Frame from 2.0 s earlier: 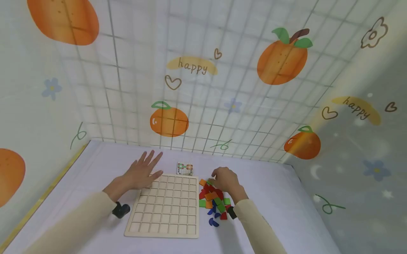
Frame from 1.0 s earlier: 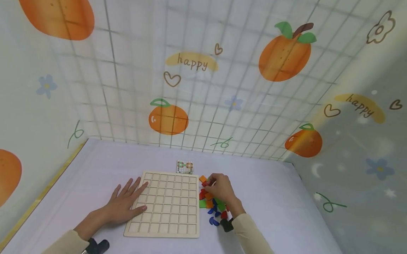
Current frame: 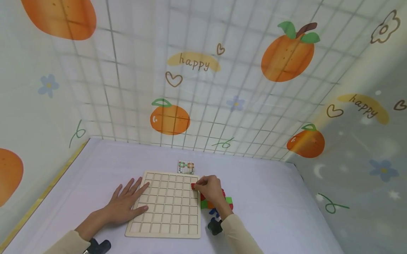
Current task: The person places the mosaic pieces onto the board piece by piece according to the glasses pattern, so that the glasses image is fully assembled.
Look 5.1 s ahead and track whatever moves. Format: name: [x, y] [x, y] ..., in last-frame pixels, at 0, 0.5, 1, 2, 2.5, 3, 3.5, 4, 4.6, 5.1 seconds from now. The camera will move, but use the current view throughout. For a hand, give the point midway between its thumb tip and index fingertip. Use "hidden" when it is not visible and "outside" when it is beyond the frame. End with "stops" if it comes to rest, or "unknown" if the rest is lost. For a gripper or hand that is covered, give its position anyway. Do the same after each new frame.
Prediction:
orange square piece: hidden hidden hidden [211, 199] [211, 199] [199, 192] [185, 186] stops
right hand: [194, 185] [194, 186] [202, 194] [208, 201] [206, 202] [197, 191] [185, 187] [186, 188] [196, 190] [204, 193]

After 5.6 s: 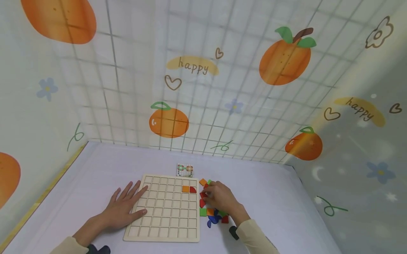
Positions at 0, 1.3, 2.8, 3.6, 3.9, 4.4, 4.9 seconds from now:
red quarter-circle piece: [203, 195] [188, 185] [178, 189] stops
orange square piece: [203, 182] hidden hidden [204, 183] [204, 184] [185, 190] [177, 196]
right hand: [200, 197] [187, 186] [178, 187] [200, 184] [201, 183] [183, 192] [177, 198]

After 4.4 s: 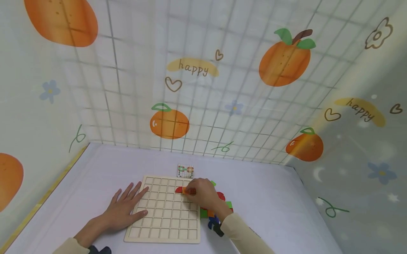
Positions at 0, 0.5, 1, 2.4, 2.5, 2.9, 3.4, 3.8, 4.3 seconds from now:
orange square piece: [186, 191] [177, 197] stops
red quarter-circle piece: hidden hidden hidden [201, 204] [198, 201] [186, 200] [177, 204] stops
right hand: [184, 193] [177, 199] [180, 198] [199, 204] [196, 200] [185, 199] [176, 202] stops

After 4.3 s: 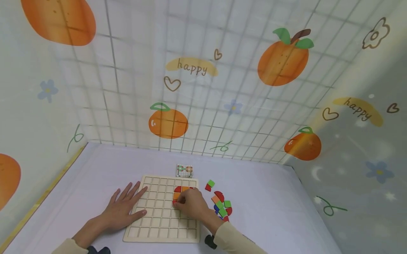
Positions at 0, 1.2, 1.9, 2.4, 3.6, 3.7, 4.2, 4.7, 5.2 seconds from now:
pale orange square piece: [215, 200] [213, 199] [206, 200] [187, 204] stops
red quarter-circle piece: [208, 188] [208, 188] [208, 188] [208, 188] [208, 187] [208, 187] [207, 192] [201, 196] [194, 204]
right hand: [174, 205] [212, 200] [204, 199] [184, 204] [204, 187] [205, 187] [204, 191] [200, 194] [193, 201]

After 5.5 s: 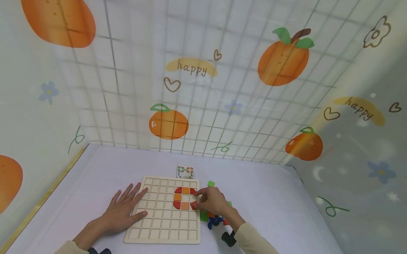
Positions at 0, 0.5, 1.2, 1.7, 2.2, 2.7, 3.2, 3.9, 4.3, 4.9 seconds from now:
orange square piece: [212, 215] hidden hidden [213, 215] [210, 211] [202, 200] [193, 198] stops
right hand: [193, 203] [190, 206] [201, 207] [212, 216] [207, 213] [200, 201] [192, 200] [191, 197] [198, 205] [214, 216]

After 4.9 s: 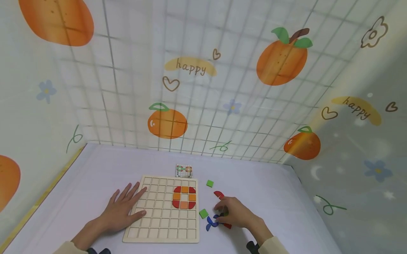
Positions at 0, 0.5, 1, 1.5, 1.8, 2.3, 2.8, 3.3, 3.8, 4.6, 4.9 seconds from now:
blue semicircle piece: [216, 217] [216, 219] [208, 213] [191, 212] stops
right hand: [213, 215] [214, 219] [205, 211] [190, 210] [188, 212] [188, 213] [188, 215] [189, 215] [201, 220] [209, 219] [206, 216]

